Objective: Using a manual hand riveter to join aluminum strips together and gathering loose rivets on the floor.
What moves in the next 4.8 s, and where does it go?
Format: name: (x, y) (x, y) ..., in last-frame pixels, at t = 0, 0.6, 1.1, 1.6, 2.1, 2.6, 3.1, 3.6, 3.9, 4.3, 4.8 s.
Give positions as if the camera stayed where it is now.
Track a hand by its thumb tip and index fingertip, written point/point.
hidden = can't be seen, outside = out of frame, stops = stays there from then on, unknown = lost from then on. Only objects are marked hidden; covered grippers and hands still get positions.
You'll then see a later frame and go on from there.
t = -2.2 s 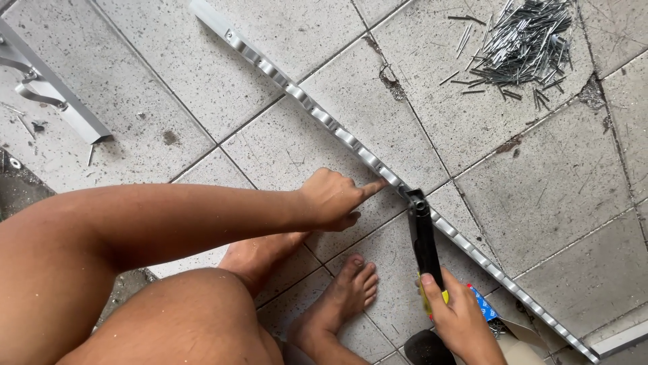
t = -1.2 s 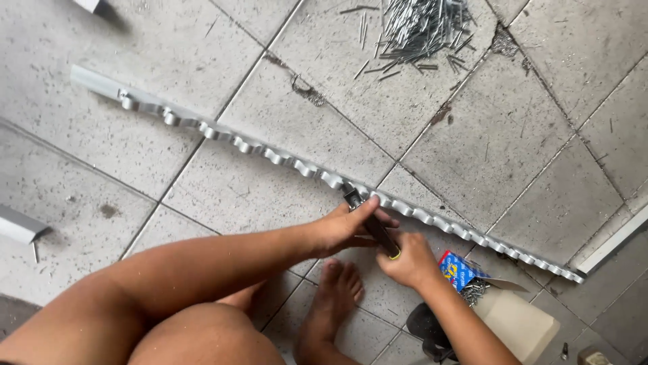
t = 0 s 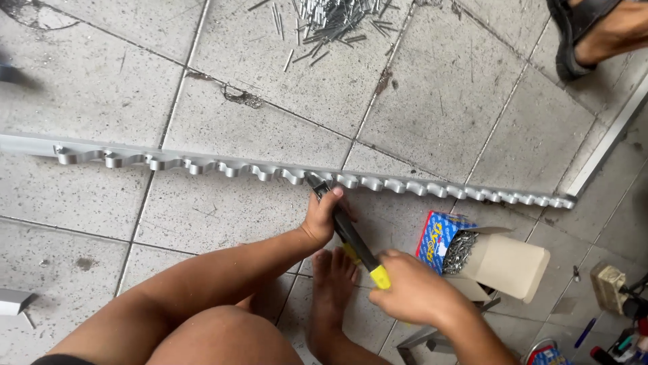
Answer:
black hand riveter with yellow grips: (347, 231) (342, 219) (341, 220) (348, 220) (354, 216) (422, 233) (340, 293) (323, 283) (318, 286) (312, 287) (308, 284)
long aluminum strip with wavy band: (304, 176) (307, 178) (305, 178) (308, 173) (312, 174) (315, 162) stops
left hand: (336, 188)/(343, 208) (337, 177)/(347, 209) (328, 173)/(342, 207) (339, 173)/(349, 207) (350, 177)/(359, 208) (412, 267)/(409, 235) (325, 317)/(341, 290) (310, 309)/(329, 275) (304, 312)/(322, 277) (300, 305)/(314, 272) (296, 292)/(305, 273)
right hand: (376, 289)/(383, 265) (344, 258)/(353, 257) (344, 255)/(360, 257) (347, 273)/(364, 267) (349, 248)/(353, 246) (416, 320)/(405, 295) (458, 254)/(464, 249) (457, 251)/(463, 241) (461, 246)/(463, 242) (440, 228)/(435, 208) (366, 237)/(361, 233)

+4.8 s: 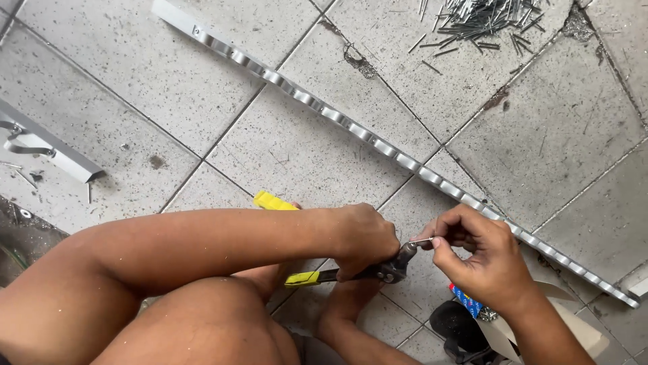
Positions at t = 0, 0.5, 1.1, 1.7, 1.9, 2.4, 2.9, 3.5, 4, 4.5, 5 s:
black hand riveter with yellow grips: (354, 270) (353, 267) (398, 214) (389, 216) (393, 214) (409, 204) (412, 196) (403, 201) (406, 196) (402, 189) (399, 203)
long aluminum strip with wavy band: (407, 161) (407, 161) (407, 161) (407, 161) (407, 161) (391, 155) (395, 157) (394, 146) (398, 150) (403, 145) (411, 139)
small silver rivet: (424, 241) (425, 244) (383, 139) hidden hidden hidden hidden hidden hidden hidden hidden
left hand: (340, 272)/(355, 258) (333, 272)/(357, 258) (430, 228)/(413, 206) (412, 197)/(396, 202) (415, 200)/(400, 198) (408, 174)/(395, 199) (424, 170)/(405, 200) (400, 156)/(403, 189) (404, 155)/(412, 192) (385, 140)/(407, 187) (390, 129)/(409, 176)
right hand: (439, 247)/(437, 241) (441, 249)/(436, 242) (430, 289)/(420, 239) (371, 261)/(378, 250) (371, 260)/(379, 250) (409, 254)/(425, 250) (407, 237)/(420, 244) (412, 260)/(422, 235) (403, 234)/(403, 223) (398, 228)/(408, 229) (390, 267)/(422, 233)

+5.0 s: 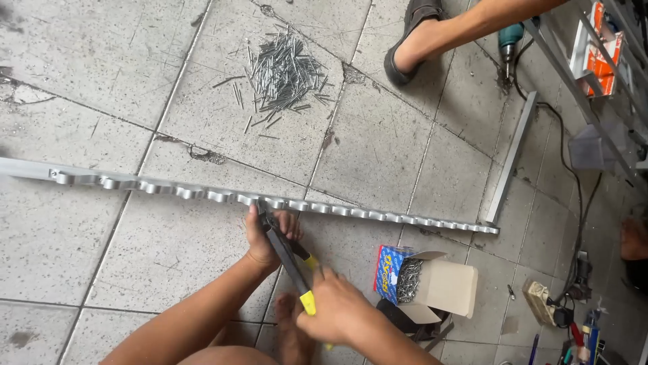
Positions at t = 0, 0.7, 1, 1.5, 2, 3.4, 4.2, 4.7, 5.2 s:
black hand riveter with yellow grips: (287, 258) (288, 250) (294, 245) (303, 236) (309, 240) (315, 240) (313, 240) (348, 241) (314, 309)
long aluminum strip with wavy band: (273, 203) (287, 195) (290, 193) (290, 191) (296, 202) (299, 203) (297, 202) (297, 224) (297, 224)
left hand: (247, 205)/(281, 233) (246, 196)/(282, 230) (254, 190)/(290, 222) (266, 183)/(294, 216) (306, 199)/(315, 223) (306, 199)/(320, 225) (300, 200)/(313, 225) (350, 264)/(342, 234) (305, 334)/(309, 301)
right hand: (308, 316)/(322, 270) (308, 297)/(324, 254) (313, 303)/(326, 247) (317, 275)/(330, 254) (312, 275)/(321, 272) (307, 271)/(324, 273) (310, 273)/(318, 276) (361, 314)/(353, 295) unknown

